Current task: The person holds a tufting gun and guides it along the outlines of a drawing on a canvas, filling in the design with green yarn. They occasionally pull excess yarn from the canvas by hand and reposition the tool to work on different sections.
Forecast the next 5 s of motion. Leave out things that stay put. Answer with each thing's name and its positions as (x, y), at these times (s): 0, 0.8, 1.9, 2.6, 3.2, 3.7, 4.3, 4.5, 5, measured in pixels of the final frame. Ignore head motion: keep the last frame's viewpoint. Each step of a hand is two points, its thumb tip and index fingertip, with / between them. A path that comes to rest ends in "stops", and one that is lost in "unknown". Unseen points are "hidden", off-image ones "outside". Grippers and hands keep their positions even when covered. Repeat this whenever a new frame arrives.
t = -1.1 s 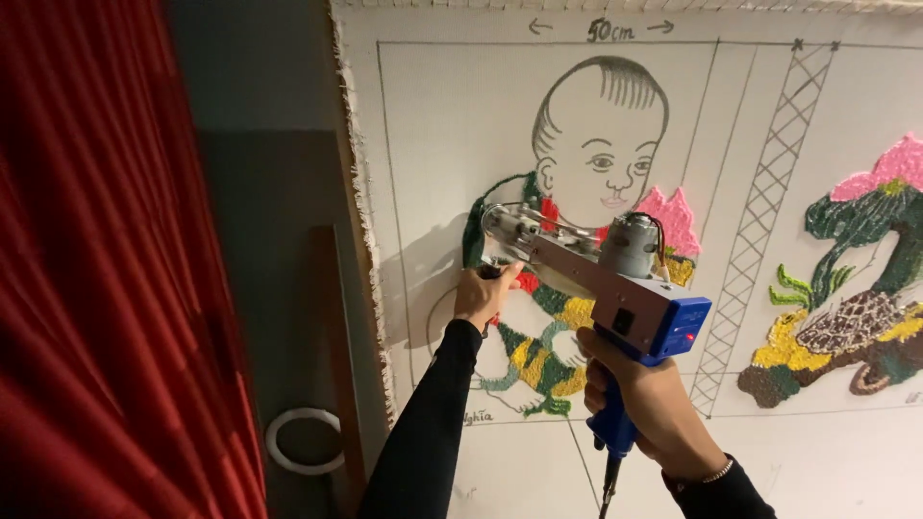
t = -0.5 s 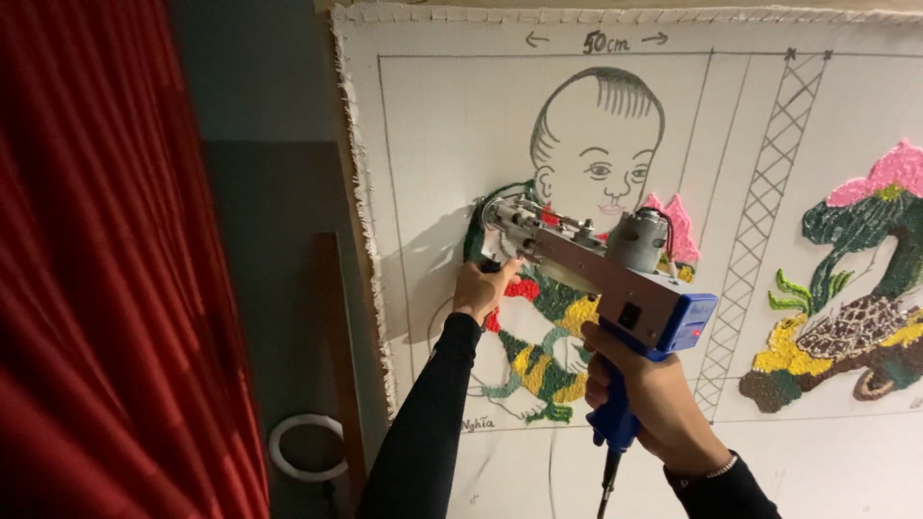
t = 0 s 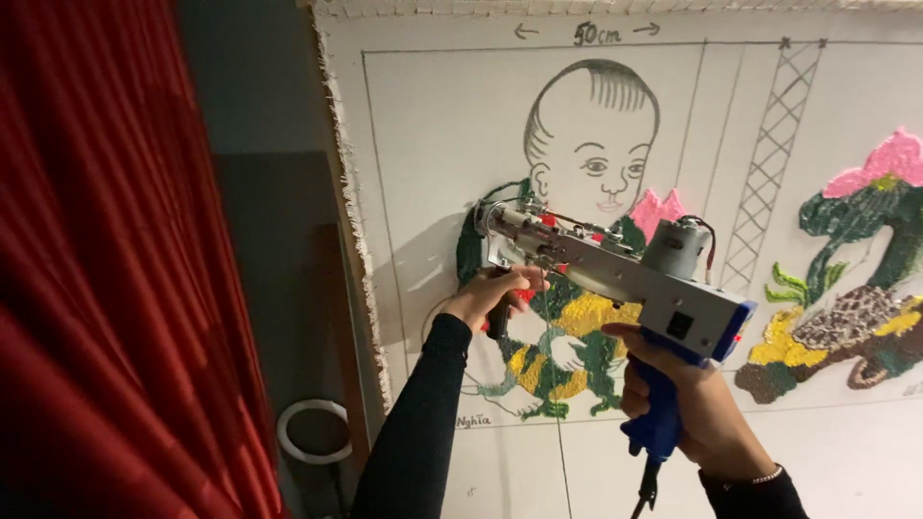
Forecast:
blue and silver tufting gun: (646, 293) (696, 366) (674, 377) (678, 369) (669, 358) (661, 344) (648, 339) (636, 333) (558, 349)
green yarn strand: (561, 447) (591, 460) (571, 463) (571, 459) (557, 465) (551, 461) (543, 461) (544, 460) (528, 461)
left hand: (527, 279)/(540, 277) (509, 289)/(496, 294) (477, 282)/(473, 282) (485, 276)/(481, 277) (564, 347)/(564, 345) (559, 352)/(552, 359) (553, 351)/(547, 358) (550, 342)/(549, 347) (508, 331)/(499, 342)
right hand: (634, 343)/(608, 336) (688, 422)/(654, 406) (666, 426)/(643, 418) (674, 420)/(644, 410) (672, 413)/(637, 400) (662, 399)/(630, 389) (647, 391)/(616, 382) (628, 385)/(609, 379) (567, 404)/(584, 394)

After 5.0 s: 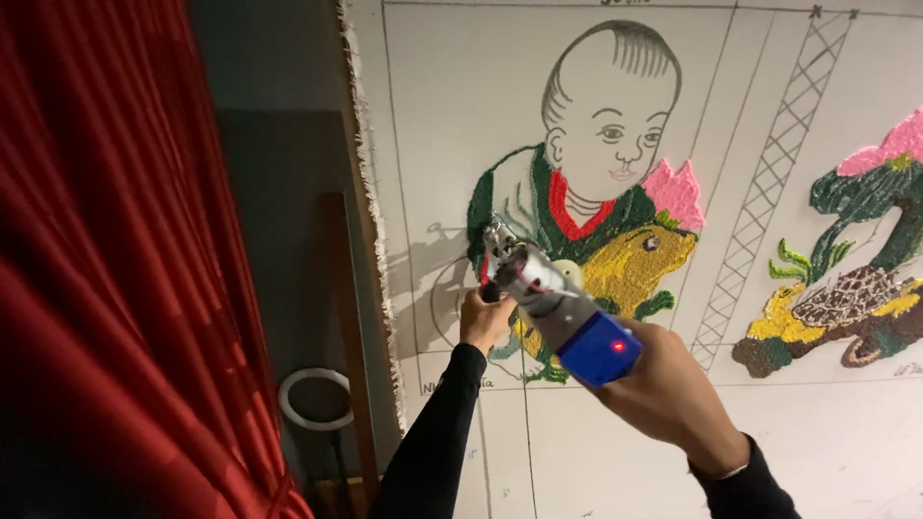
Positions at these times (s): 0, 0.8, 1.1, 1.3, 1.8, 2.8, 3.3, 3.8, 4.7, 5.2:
blue and silver tufting gun: (562, 310) (591, 309) (594, 300) (596, 296) (600, 289) (611, 259) (617, 246) (631, 244) (710, 293) (682, 317)
green yarn strand: (528, 418) (536, 416) (546, 418) (556, 421) (564, 417) (564, 413) (559, 415) (546, 411) (575, 400) (568, 417)
left hand: (511, 291)/(500, 303) (516, 279)/(500, 290) (518, 271)/(498, 288) (520, 268)/(502, 278) (519, 261)/(498, 277) (521, 232)/(502, 254) (520, 220)/(488, 244) (527, 222)/(500, 247) (575, 273)/(573, 275) (567, 303)/(569, 309)
right hand: (574, 364)/(591, 354) (567, 359)/(576, 370) (569, 350)/(579, 361) (572, 346)/(582, 356) (574, 336)/(585, 346) (583, 306)/(591, 315) (587, 293)/(595, 300) (605, 297)/(587, 296) (704, 347)/(664, 332) (683, 366)/(646, 360)

